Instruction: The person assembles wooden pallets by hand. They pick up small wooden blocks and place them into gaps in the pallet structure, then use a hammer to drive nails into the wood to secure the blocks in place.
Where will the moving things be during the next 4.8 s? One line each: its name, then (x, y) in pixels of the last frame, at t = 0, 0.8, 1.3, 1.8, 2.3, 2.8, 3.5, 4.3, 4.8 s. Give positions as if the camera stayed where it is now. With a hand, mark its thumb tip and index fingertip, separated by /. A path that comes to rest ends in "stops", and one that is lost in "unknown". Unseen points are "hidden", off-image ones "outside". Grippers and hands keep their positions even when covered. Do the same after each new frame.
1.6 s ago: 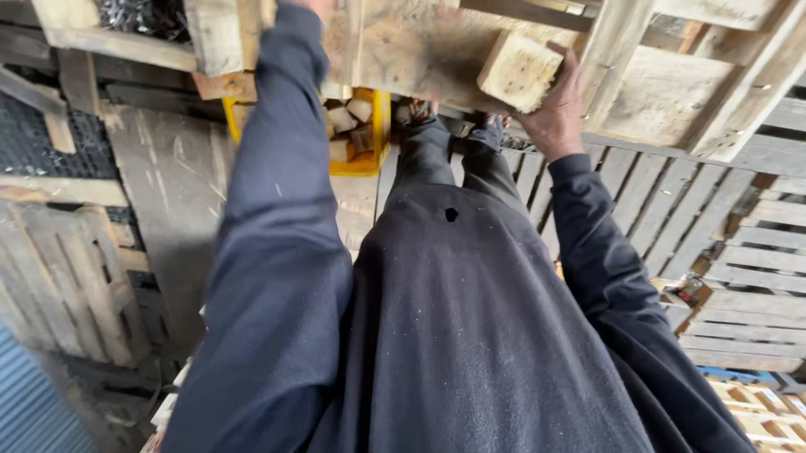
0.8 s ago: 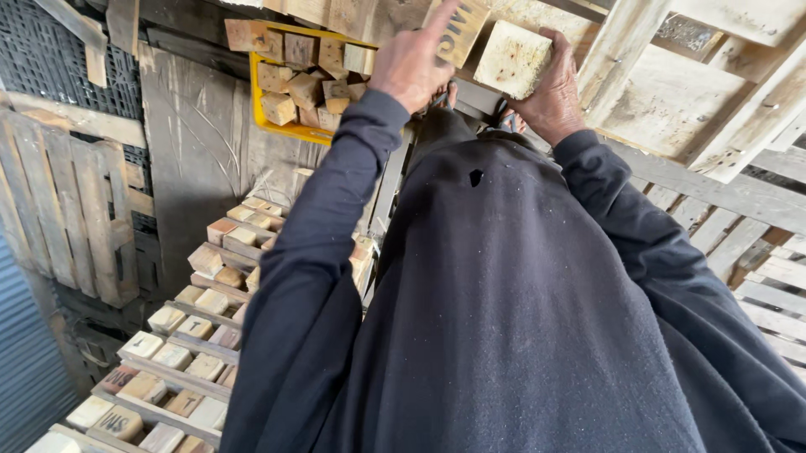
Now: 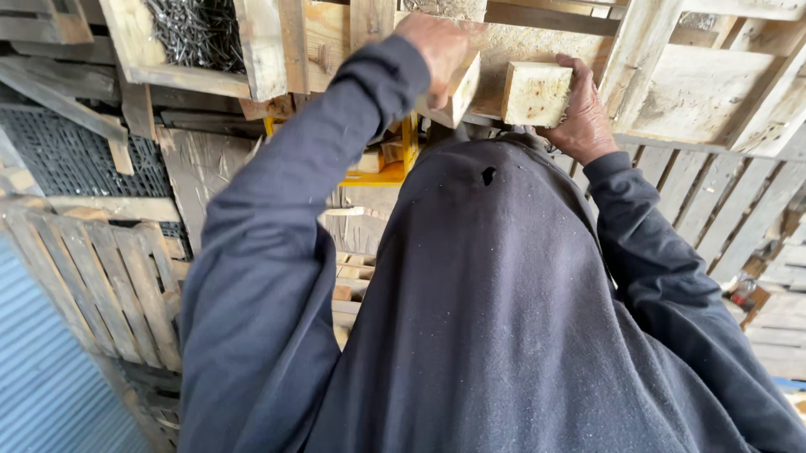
pale wooden block with nail holes: (536, 93) (538, 96) (610, 95) (728, 116) (728, 119) (739, 112) stops
wooden block with large stamped letters: (456, 88) (475, 61) (493, 78) (457, 82) (443, 78) (420, 75) stops
wooden block with small printed markings: hidden hidden hidden hidden hidden hidden hidden outside (548, 80)
left hand: (430, 99)/(438, 62) (450, 102)/(463, 50) (453, 73)/(483, 19) (408, 77)/(413, 31) (409, 107)/(397, 39) (400, 89)/(403, 34) outside outside/(574, 32) (504, 75)/(500, 127)
right hand: (526, 120)/(567, 59) (516, 118)/(567, 67) (578, 129)/(641, 71) (698, 139)/(780, 76) (709, 145)/(784, 93) (703, 177)/(741, 174) (595, 42)/outside (581, 42)/outside (558, 94)/(584, 81)

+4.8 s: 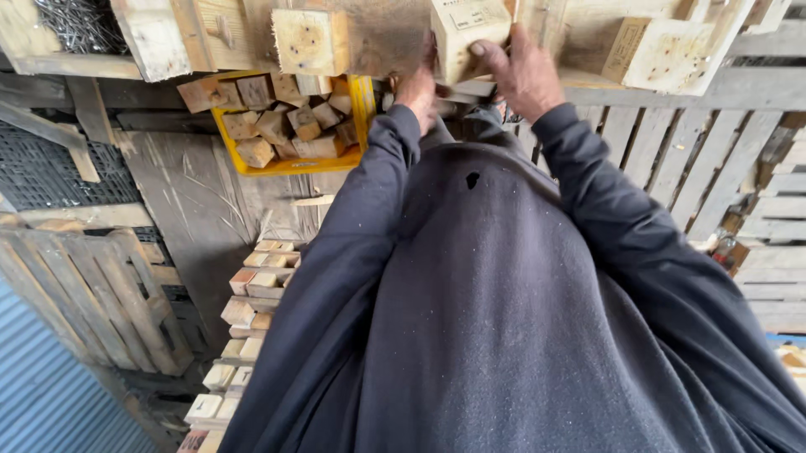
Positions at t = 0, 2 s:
left hand: (425, 34)/(434, 92) (572, 24)/(556, 25)
right hand: (476, 49)/(506, 32) outside

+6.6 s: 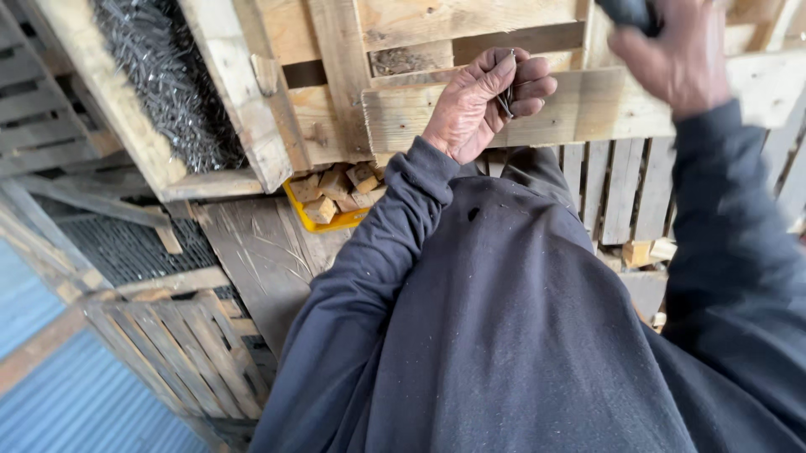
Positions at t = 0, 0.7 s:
claw hammer with black wrapped handle: (627, 13) (710, 223)
small bunch of nails: (505, 98) (645, 153)
left hand: (504, 63)/(522, 57) (655, 121)/(654, 133)
right hand: (612, 26)/(637, 8) (663, 253)/(656, 250)

